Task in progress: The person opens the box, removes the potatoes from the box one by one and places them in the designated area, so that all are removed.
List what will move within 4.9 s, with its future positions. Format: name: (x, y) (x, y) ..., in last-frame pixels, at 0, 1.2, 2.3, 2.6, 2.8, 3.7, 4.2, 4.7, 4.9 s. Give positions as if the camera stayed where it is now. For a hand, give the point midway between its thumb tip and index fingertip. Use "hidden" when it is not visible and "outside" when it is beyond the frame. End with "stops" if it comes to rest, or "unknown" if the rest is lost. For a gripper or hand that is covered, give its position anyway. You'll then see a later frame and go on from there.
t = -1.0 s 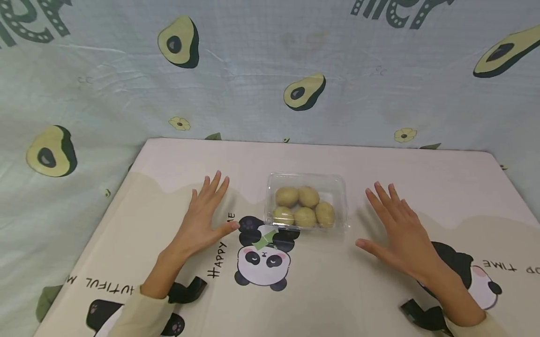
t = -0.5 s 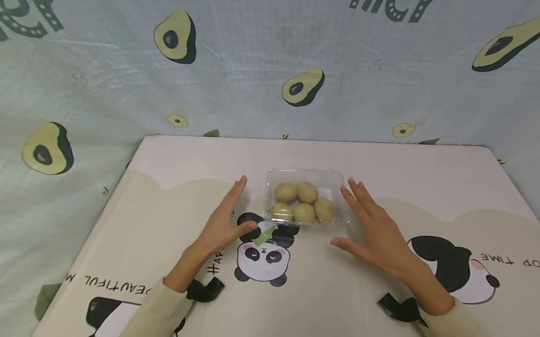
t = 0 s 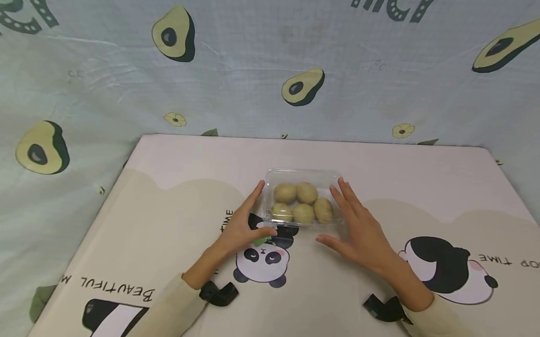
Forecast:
clear plastic clamshell box: (305, 196) (305, 196) (301, 194) (302, 193) (302, 193) (302, 190) (303, 190) (303, 185) (302, 184)
right hand: (322, 213) (319, 207) (328, 208) (328, 208) (328, 207) (332, 199) (342, 177) (343, 153) (344, 146)

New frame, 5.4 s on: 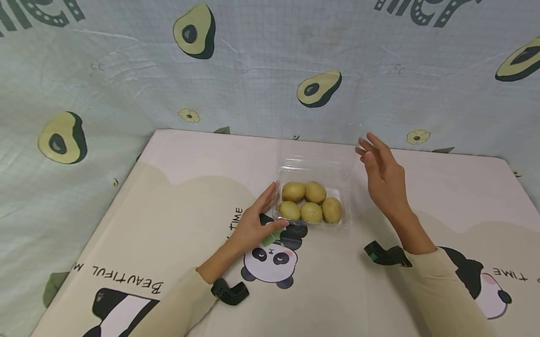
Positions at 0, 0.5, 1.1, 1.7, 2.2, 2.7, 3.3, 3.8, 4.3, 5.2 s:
right hand: (361, 145) (352, 154) (348, 162) (346, 164) (346, 170) (334, 183) (297, 189) (290, 191) (289, 193) (286, 193)

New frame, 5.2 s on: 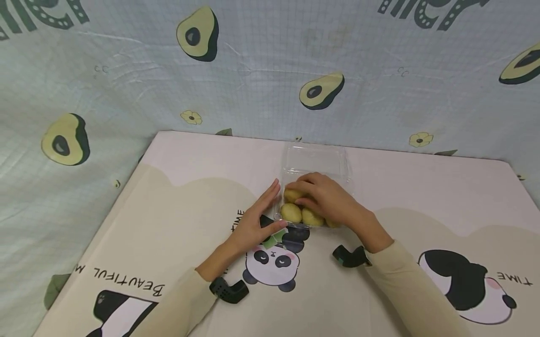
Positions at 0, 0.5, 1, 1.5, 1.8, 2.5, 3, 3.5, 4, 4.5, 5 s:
small yellow potato: (296, 194) (308, 180) (328, 168) (350, 162) (361, 161) (373, 168) (371, 171) (370, 174) (369, 170) (370, 173) (369, 176)
right hand: (288, 195) (303, 183) (325, 171) (347, 164) (358, 163) (370, 169) (368, 170) (367, 169) (364, 169) (363, 172) (361, 174)

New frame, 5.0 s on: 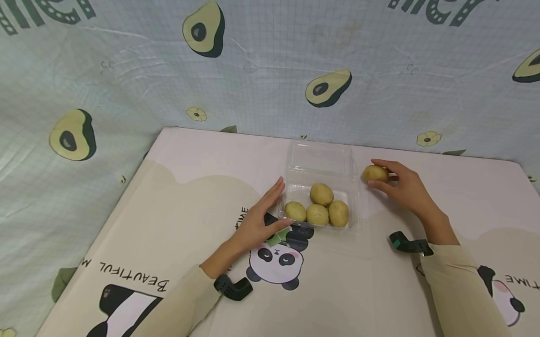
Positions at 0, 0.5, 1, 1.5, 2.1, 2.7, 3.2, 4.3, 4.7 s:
right hand: (367, 173) (369, 172) (373, 169) (375, 161) (345, 175) (325, 189) (320, 193) (313, 194) (312, 194)

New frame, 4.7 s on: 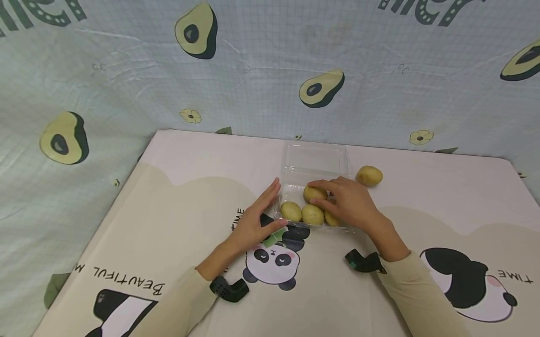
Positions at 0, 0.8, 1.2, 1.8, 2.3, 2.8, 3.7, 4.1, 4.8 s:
small yellow potato: (316, 194) (318, 191) (329, 179) (359, 168) (382, 166) (398, 166) (401, 177) (395, 182) (394, 182)
right hand: (307, 194) (310, 192) (321, 183) (354, 172) (377, 169) (393, 169) (393, 179) (389, 183) (387, 183)

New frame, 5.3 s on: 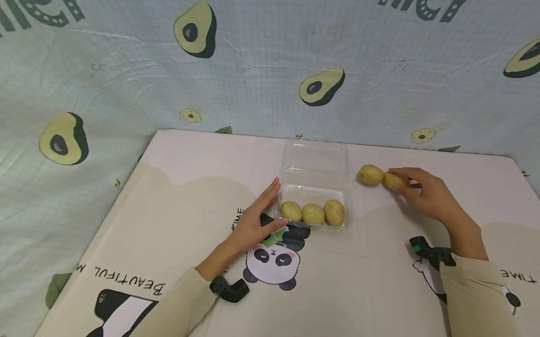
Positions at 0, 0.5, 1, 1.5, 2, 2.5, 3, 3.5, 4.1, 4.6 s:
right hand: (388, 180) (391, 179) (394, 170) (366, 180) (337, 199) (332, 210) (330, 212) stops

